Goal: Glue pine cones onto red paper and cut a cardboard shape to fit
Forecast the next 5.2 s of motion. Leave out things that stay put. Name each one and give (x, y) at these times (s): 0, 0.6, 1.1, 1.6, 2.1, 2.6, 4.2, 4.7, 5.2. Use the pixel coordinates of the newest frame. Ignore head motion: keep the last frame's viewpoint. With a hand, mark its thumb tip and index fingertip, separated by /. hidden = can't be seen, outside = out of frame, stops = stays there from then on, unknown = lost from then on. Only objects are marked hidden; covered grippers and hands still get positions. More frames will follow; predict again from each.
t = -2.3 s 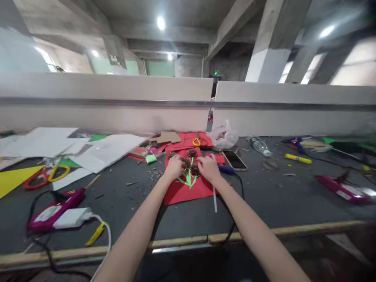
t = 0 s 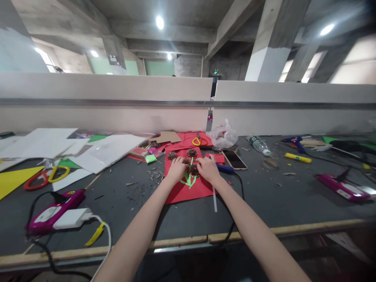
blue hot glue gun: (224, 168) (224, 168) (224, 168) (224, 168) (224, 168) (224, 168) (215, 165) (215, 165) (218, 150)
left hand: (188, 169)/(190, 168) (187, 168)/(189, 169) (187, 167)/(186, 168) (189, 167)/(186, 169) (188, 169)/(185, 170) (185, 164)/(185, 165) (177, 157)/(177, 157) (198, 158)/(200, 158) (197, 154)/(198, 156)
right hand: (198, 163)/(196, 162) (198, 163)/(196, 162) (198, 163)/(196, 162) (198, 163)/(196, 161) (198, 163)/(196, 161) (198, 163)/(196, 160) (218, 164)/(218, 163) (218, 165)/(219, 162) (217, 155)/(221, 152)

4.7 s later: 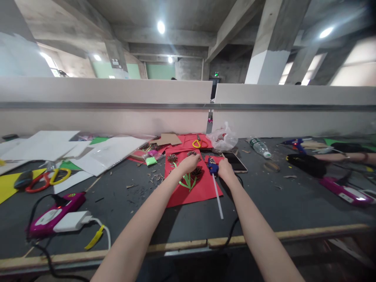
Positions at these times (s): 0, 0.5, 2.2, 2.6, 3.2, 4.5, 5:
blue hot glue gun: (215, 168) (218, 153) (202, 163) (200, 165) (200, 166) (200, 166) hidden
left hand: (198, 160)/(200, 161) (197, 157)/(198, 158) (179, 162)/(177, 163) stops
right hand: (218, 168)/(219, 165) (217, 158)/(221, 155) (197, 168)/(199, 169) (196, 171)/(198, 170) stops

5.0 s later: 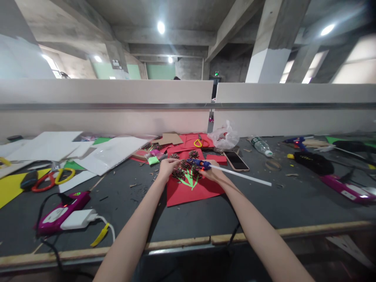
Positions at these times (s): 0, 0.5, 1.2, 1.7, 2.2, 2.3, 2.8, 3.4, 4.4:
blue hot glue gun: hidden hidden (203, 164) (204, 164) (206, 163) (207, 163) (217, 161) (217, 165) (225, 168)

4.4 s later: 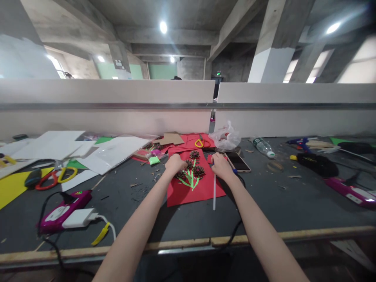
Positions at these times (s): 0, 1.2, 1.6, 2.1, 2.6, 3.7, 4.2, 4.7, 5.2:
left hand: (185, 167)/(183, 167) (193, 167)/(188, 164) (192, 167)/(188, 164) (191, 168)/(188, 166) (190, 169)/(188, 167) (164, 158)/(164, 162) stops
right hand: (216, 164)/(212, 163) (214, 163)/(211, 163) (214, 164)/(211, 163) (214, 164)/(211, 164) (215, 164)/(211, 164) (190, 178)/(190, 176) stops

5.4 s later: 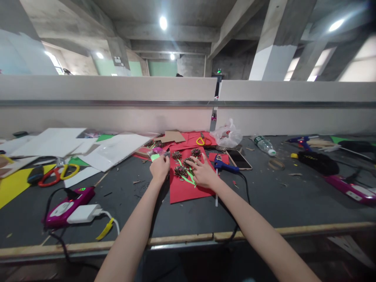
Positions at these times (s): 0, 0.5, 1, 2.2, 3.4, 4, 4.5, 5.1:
left hand: (167, 157)/(166, 157) (167, 157)/(167, 158) (167, 157)/(167, 158) (168, 157)/(167, 160) (184, 165)/(185, 159) (188, 176)/(193, 164) (190, 178)/(194, 166) (191, 178)/(194, 167)
right hand: (192, 176)/(190, 174) (193, 175)/(190, 173) (194, 175)/(191, 174) (194, 176)/(191, 176) (198, 168)/(193, 162) stops

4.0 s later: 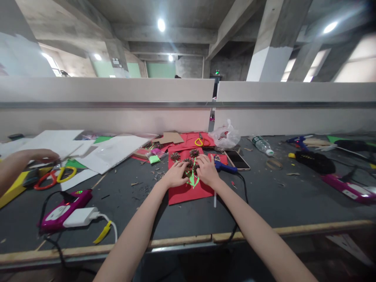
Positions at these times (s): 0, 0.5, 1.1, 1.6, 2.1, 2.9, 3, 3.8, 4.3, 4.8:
left hand: (187, 178)/(191, 165) (188, 179)/(192, 167) (189, 180)/(193, 168) (190, 180)/(194, 169) (189, 179)/(192, 173) (189, 180)/(192, 174) (189, 180)/(192, 175) (186, 175)/(190, 169) (188, 177)/(190, 172) (189, 178)/(191, 172)

